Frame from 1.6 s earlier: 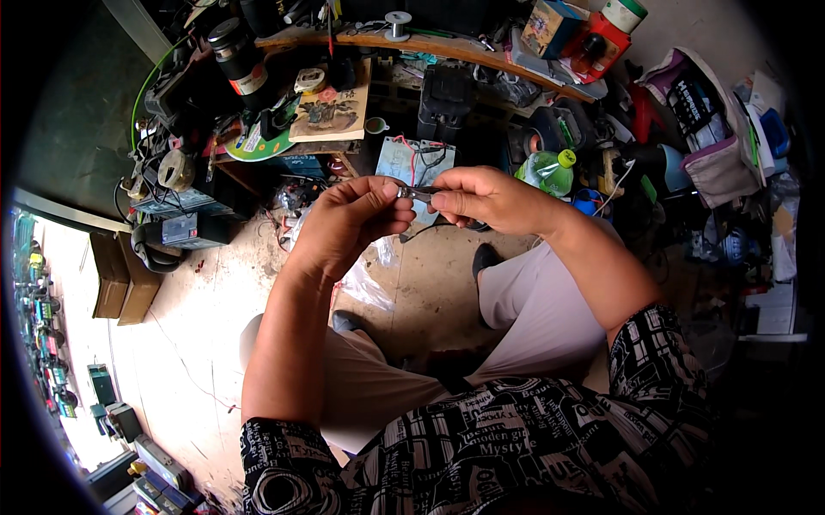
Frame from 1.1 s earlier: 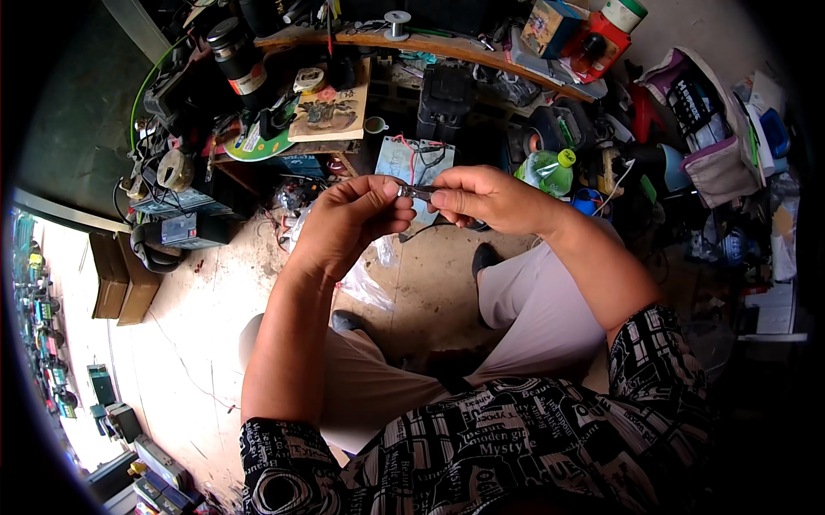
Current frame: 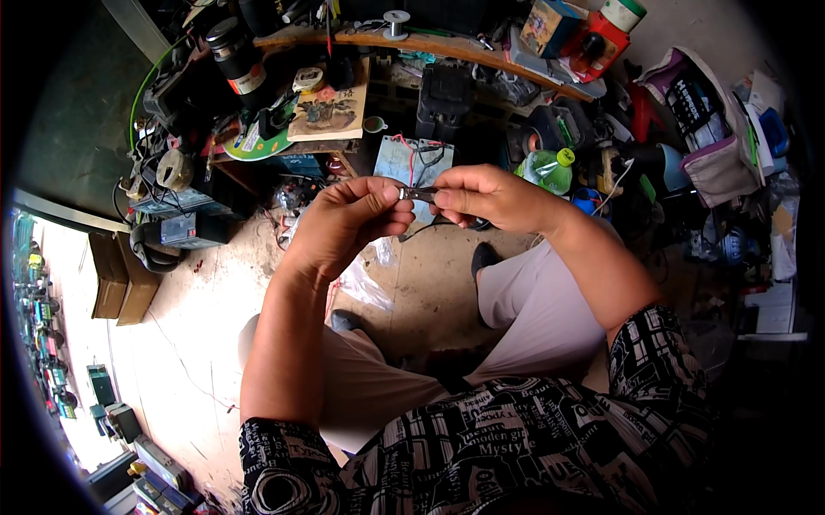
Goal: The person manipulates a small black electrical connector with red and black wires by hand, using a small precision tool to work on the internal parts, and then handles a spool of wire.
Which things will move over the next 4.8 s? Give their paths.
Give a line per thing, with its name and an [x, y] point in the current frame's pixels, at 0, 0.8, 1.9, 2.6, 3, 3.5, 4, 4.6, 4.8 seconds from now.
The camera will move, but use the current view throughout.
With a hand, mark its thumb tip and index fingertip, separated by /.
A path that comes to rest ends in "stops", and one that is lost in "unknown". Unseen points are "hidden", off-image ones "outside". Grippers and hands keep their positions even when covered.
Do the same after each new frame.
small metal nail clipper: [420, 194] [426, 206] [430, 213] [432, 223] [430, 221] [432, 222] [435, 236] [434, 243] [435, 249]
right hand: [438, 198]/[435, 212] [442, 206]/[448, 224] [444, 211]/[451, 233] [445, 218]/[454, 239] [444, 218]/[455, 236] [445, 222]/[454, 239] [448, 236]/[453, 248] [447, 240]/[456, 254] [449, 245]/[458, 258]

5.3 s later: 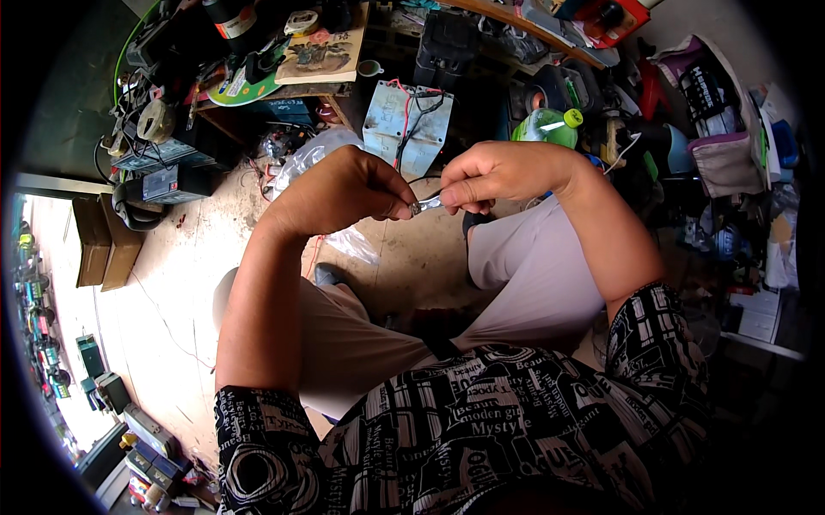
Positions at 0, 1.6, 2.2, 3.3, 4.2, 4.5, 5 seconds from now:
small metal nail clipper: [429, 202] [428, 182] [423, 177] [427, 172] [424, 92] [411, 85] [442, 100]
left hand: [407, 214]/[411, 204] [402, 196]/[406, 189] [395, 192]/[400, 185] [400, 184]/[402, 174] [390, 131]/[388, 128] [393, 134]/[379, 130] [395, 143]/[379, 136]
right hand: [445, 201]/[456, 215] [439, 172]/[449, 196] [433, 167]/[445, 192] [441, 163]/[446, 187] [451, 87]/[439, 126] [440, 90]/[429, 119] [416, 132]/[424, 123]

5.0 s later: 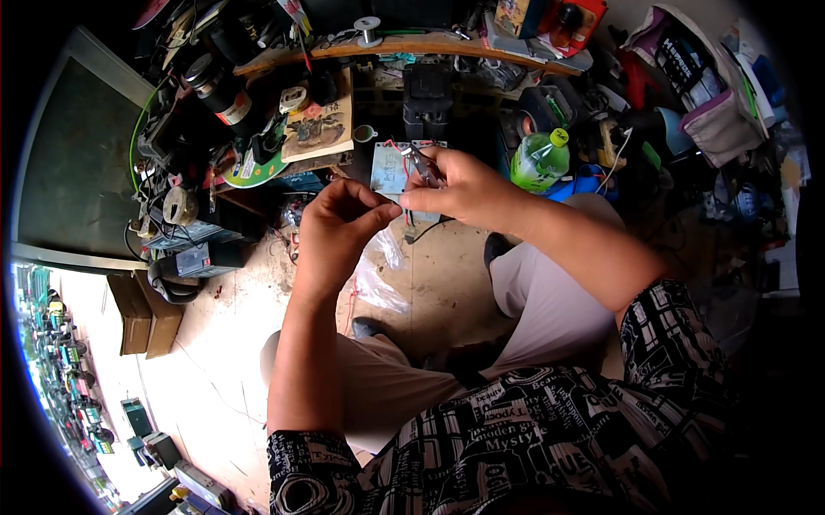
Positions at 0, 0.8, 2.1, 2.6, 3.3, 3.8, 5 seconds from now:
small metal nail clipper: [421, 165] [386, 200] [409, 208] [379, 175] [384, 185] [382, 179] [402, 196]
left hand: [391, 211]/[375, 208] [389, 214]/[366, 218] [394, 213]/[391, 204] [335, 200]/[337, 192] [340, 186]/[351, 179] [345, 186]/[357, 180] [368, 197]/[377, 198]
right hand: [404, 199]/[412, 188] [401, 208]/[411, 193] [413, 217]/[413, 217] [398, 181]/[398, 187] [403, 189]/[410, 200] [402, 179]/[408, 195] [419, 201]/[414, 205]

